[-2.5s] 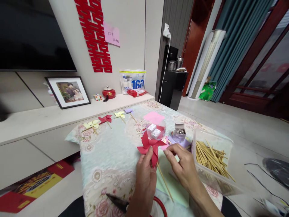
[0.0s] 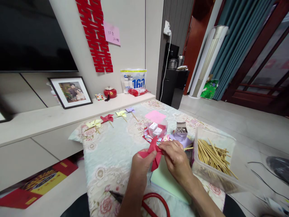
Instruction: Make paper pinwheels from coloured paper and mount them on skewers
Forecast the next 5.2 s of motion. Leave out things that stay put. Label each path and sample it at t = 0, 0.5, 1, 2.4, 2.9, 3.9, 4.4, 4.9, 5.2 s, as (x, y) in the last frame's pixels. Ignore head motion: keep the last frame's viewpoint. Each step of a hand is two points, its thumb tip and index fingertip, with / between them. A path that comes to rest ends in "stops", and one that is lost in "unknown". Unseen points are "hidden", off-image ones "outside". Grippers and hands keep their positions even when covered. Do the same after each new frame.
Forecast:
red paper pinwheel on a skewer: (153, 151) (154, 152) (146, 147) (141, 146) (144, 146) (142, 142) (142, 142) (148, 134) (139, 138)
left hand: (158, 151)/(156, 152) (160, 152)/(158, 153) (152, 146)/(149, 147) (147, 144)/(143, 147) (142, 143)/(144, 143) (139, 143)/(139, 140) (137, 142)/(139, 139) (142, 144)/(144, 141) (156, 148)/(157, 151)
right hand: (167, 151)/(158, 148) (164, 150)/(158, 149) (166, 152)/(160, 146) (169, 152)/(165, 150) (169, 157)/(166, 161) (164, 155)/(161, 162) (163, 155)/(161, 163) (163, 153)/(158, 152) (156, 157)/(154, 161)

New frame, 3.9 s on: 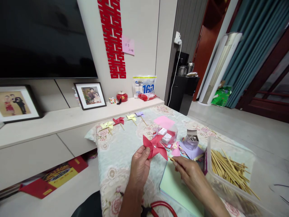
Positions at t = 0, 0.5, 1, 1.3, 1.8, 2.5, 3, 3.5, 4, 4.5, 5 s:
red paper pinwheel on a skewer: (155, 146) (155, 146) (160, 139) (153, 142) (143, 138) (139, 100) (146, 109) (146, 113) stops
left hand: (151, 147)/(150, 144) (149, 146)/(150, 143) (154, 148)/(155, 146) (167, 154)/(168, 157) (154, 147)/(155, 153) (151, 151)/(149, 149) (151, 153)/(150, 149) (152, 154)/(150, 150) stops
right hand: (175, 162)/(171, 169) (174, 162)/(171, 170) (174, 159)/(169, 159) (167, 163)/(164, 167) (165, 164)/(164, 171) (144, 119)/(146, 118) (148, 117)/(150, 116) (147, 119)/(150, 117) (147, 120)/(150, 119) (144, 116)/(147, 114) (118, 169)/(121, 166)

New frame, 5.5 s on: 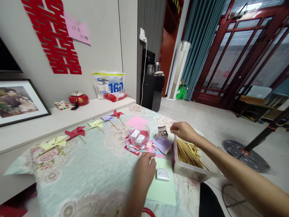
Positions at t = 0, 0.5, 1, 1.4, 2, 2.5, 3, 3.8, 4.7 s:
clear tub of bamboo skewers: (190, 157) (190, 157) (190, 157) (190, 157) (186, 150) (187, 143) stops
small open box of metal pins: (163, 134) (162, 132) (162, 131) (160, 132) (162, 133) (162, 133) (162, 133) (161, 132) (166, 128)
left hand: (151, 159)/(155, 155) (153, 157)/(160, 153) (155, 155)/(161, 152) (155, 158)/(164, 155) (156, 158)/(163, 156) (157, 156)/(163, 151) (157, 156)/(163, 149) (158, 157)/(164, 153) (159, 150)/(162, 149)
right hand: (172, 131)/(170, 133) (166, 128)/(166, 125) (168, 132)/(168, 133) (165, 137)/(163, 135) (186, 166)/(185, 162) (194, 156)/(191, 158) (177, 164)/(167, 158) (165, 140)/(162, 137) (168, 135)/(165, 135)

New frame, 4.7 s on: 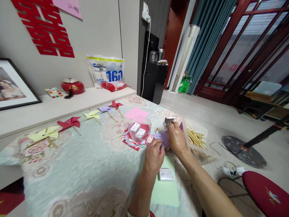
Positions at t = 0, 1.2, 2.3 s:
purple paper square: (161, 139) (143, 154) (147, 155)
small open box of metal pins: (169, 123) (165, 127) (169, 133)
left hand: (161, 147)/(165, 145) (119, 138)/(128, 149) (147, 165)/(146, 153)
right hand: (172, 130)/(169, 130) (169, 141)/(162, 133) (157, 154)/(157, 147)

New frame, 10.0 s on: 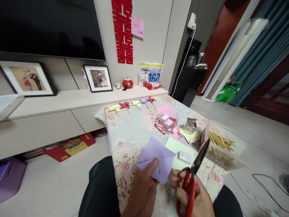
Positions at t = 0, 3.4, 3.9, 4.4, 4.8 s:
purple paper square: (157, 159) (149, 158) (150, 158) (143, 145) (156, 155)
red-handled scissors: hidden hidden hidden (165, 185) (158, 183)
left hand: (154, 158)/(161, 151) (153, 156)/(153, 152) (153, 156)/(153, 151) (144, 145)/(144, 139) (159, 156)/(157, 151)

